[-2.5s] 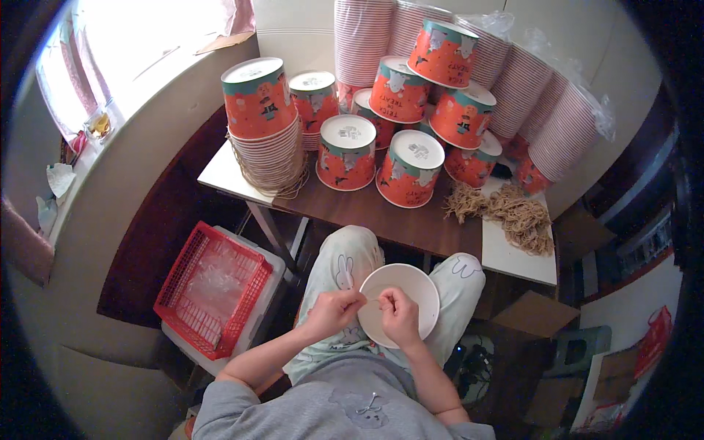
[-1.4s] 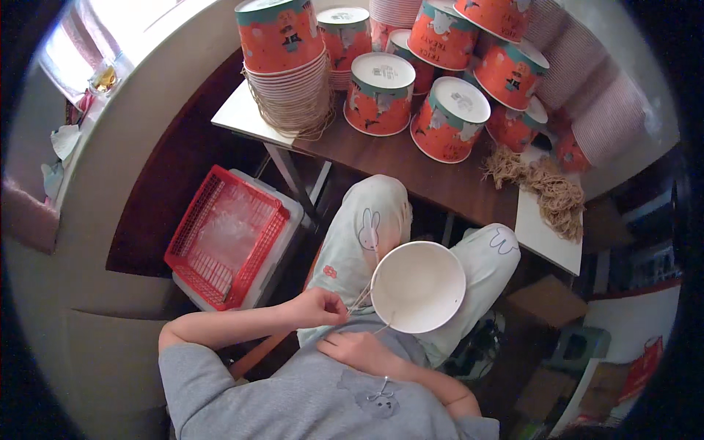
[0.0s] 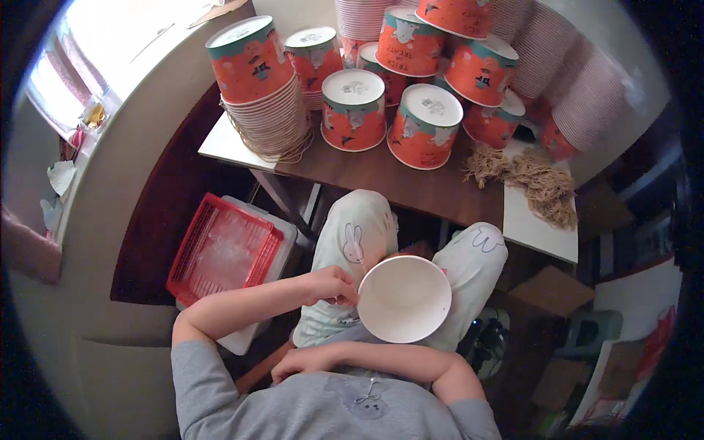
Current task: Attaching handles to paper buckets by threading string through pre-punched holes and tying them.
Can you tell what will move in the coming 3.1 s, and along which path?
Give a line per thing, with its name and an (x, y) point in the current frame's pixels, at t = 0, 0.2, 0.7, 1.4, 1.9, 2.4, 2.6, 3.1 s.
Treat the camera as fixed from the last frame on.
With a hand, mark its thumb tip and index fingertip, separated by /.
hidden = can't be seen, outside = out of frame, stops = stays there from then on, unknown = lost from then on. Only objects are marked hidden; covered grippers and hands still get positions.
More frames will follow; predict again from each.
orange paper bucket: (404, 299) (406, 299) (405, 299) (407, 289) (407, 289) (414, 285) (408, 281) (405, 275)
piece of twine: (350, 305) (378, 306) (495, 302) (451, 305) (433, 287) (403, 312) (393, 313) (424, 296)
left hand: (358, 297)/(355, 300) (361, 292)/(356, 298) (372, 316)/(364, 309) (451, 274)/(455, 267) (392, 302)/(400, 288) (376, 310)/(376, 304) (368, 315)/(370, 308) (357, 295)/(359, 287)
right hand: (287, 388)/(284, 386) (287, 379)/(283, 378) (549, 322)/(532, 329) (494, 314)/(468, 302) (462, 288)/(452, 262) (433, 312)/(431, 296) (405, 320)/(413, 304) (371, 289)/(374, 284)

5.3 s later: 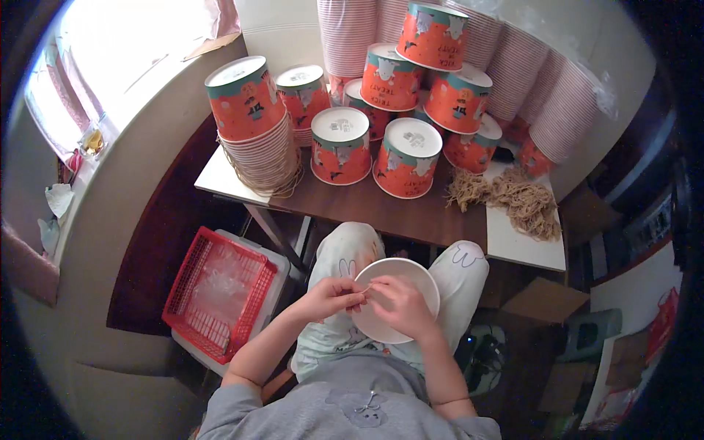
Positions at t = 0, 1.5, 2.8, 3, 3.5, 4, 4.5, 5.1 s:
piece of twine: (367, 291) (353, 300) (357, 293) (355, 295) (357, 294) (362, 297) (361, 297) (393, 304)
left hand: (361, 296)/(366, 299) (353, 290)/(358, 284) (343, 307)/(348, 294) (345, 303)/(350, 293) (344, 290)/(350, 279) (353, 299)/(354, 290) (352, 297)/(352, 294) (357, 297)/(357, 299)
right hand: (379, 297)/(377, 290) (344, 330)/(345, 325) (357, 297)/(360, 294) (358, 297)/(360, 295) (360, 299)/(364, 295) stops

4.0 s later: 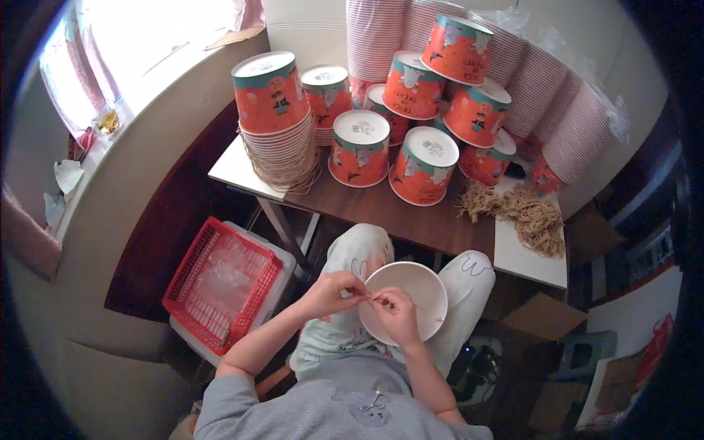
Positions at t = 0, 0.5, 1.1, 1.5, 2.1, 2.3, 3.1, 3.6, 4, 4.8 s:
piece of twine: (372, 298) (371, 298) (402, 307) (406, 303) (405, 304) (404, 302) (404, 308) (404, 309) (404, 307) (394, 350)
left hand: (362, 299)/(364, 291) (362, 297)/(361, 295) (367, 298)/(366, 300) (362, 301)/(372, 298) (363, 294)/(366, 285) (356, 299)/(360, 290) (365, 307)/(364, 302) (367, 307)/(366, 303) (365, 304)/(365, 298) (349, 338)/(352, 340)
right hand: (372, 302)/(374, 299) (373, 301)/(375, 297) (372, 303)/(374, 297) (377, 296)/(378, 294) (368, 295)/(367, 293) (370, 295)/(368, 293) (376, 302)/(376, 299) (376, 304)/(375, 302) (380, 302)/(379, 302) (367, 363)/(358, 361)

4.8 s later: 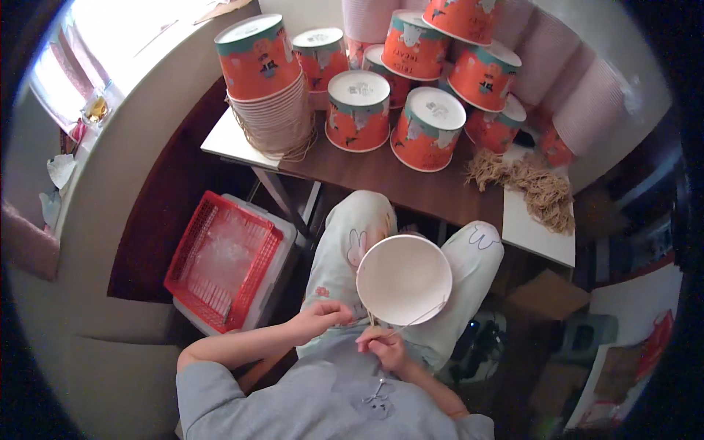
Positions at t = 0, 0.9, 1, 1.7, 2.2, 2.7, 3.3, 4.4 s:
orange paper bucket: (404, 280) (402, 280) (400, 280) (404, 278) (401, 285) (400, 285) (399, 285) outside
piece of twine: (396, 329) (390, 332) (394, 335) (361, 301) (352, 310) (347, 318) (351, 331) (257, 68)
left hand: (348, 315)/(351, 317) (369, 311)/(372, 314) (363, 304)/(366, 306) (354, 296)/(357, 300) (346, 316)/(346, 321) (346, 310)/(347, 313) (344, 297)/(344, 295) (200, 26)/(196, 29)
right hand: (368, 342)/(358, 340) (392, 339)/(374, 363) (393, 342)/(377, 367) (360, 313)/(367, 301) (342, 333)/(349, 333) (333, 349)/(340, 348) (355, 377)/(353, 369) (275, 83)/(278, 79)

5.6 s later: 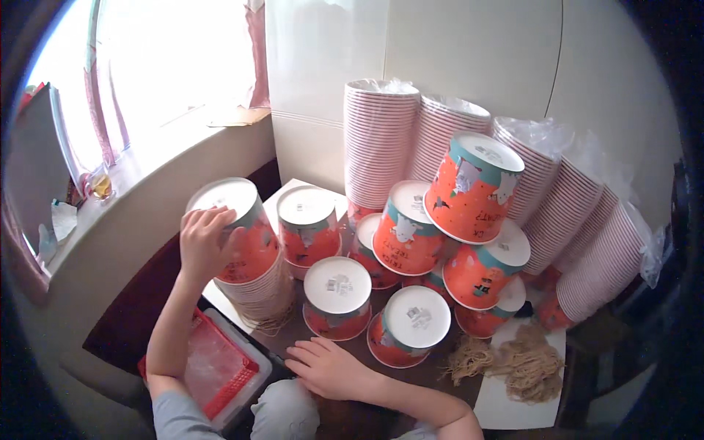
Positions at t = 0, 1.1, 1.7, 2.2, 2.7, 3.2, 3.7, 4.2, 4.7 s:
orange paper bucket: (338, 298) (364, 380) (412, 376) (401, 389) (393, 397) (380, 421) (386, 400) (397, 403) (389, 405)
piece of twine: hidden hidden (526, 322) (469, 367) (459, 374) (445, 370) (433, 366) (409, 362) (397, 362)
left hand: (236, 229)/(228, 216) (317, 355)/(312, 354) (359, 358)/(369, 362) (367, 362)/(379, 366) (349, 342)/(370, 349) (355, 377)/(370, 368) (344, 386)/(361, 364) (364, 377)/(368, 370) (388, 361)/(393, 359)
right hand: (303, 379)/(289, 360) (471, 357)/(471, 350) (542, 321)/(539, 321) (451, 372)/(446, 354) (444, 379)/(436, 358) (411, 386)/(402, 372) (418, 367)/(422, 358) (413, 363)/(418, 361) (398, 367)/(408, 365)

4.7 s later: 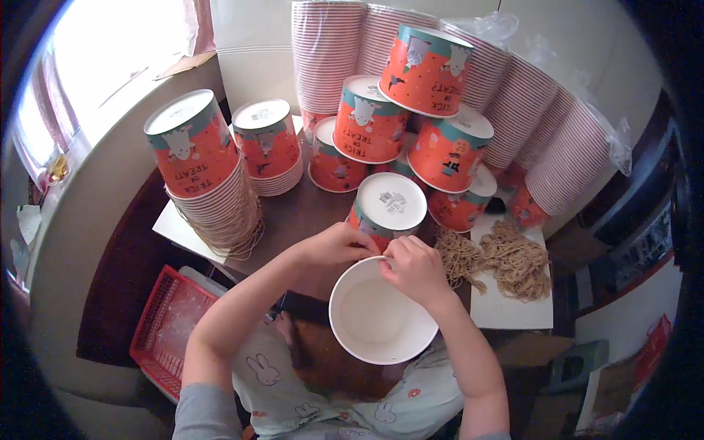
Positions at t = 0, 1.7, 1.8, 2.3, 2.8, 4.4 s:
orange paper bucket: (384, 310) (396, 281) (396, 282) (393, 281) (397, 281) (392, 283)
piece of twine: (382, 256) (387, 249) (386, 247) (373, 256) (362, 249) (336, 234)
left hand: (372, 257)/(376, 256) (363, 265)/(368, 245) (370, 273)/(376, 256) (355, 259)/(353, 252) (356, 253)/(354, 246) (298, 187)/(299, 191)
right hand: (384, 261)/(394, 256) (400, 244)/(396, 238) (402, 242)/(398, 236) (399, 253)/(397, 233) (367, 253)/(366, 249) (386, 247)/(388, 234)

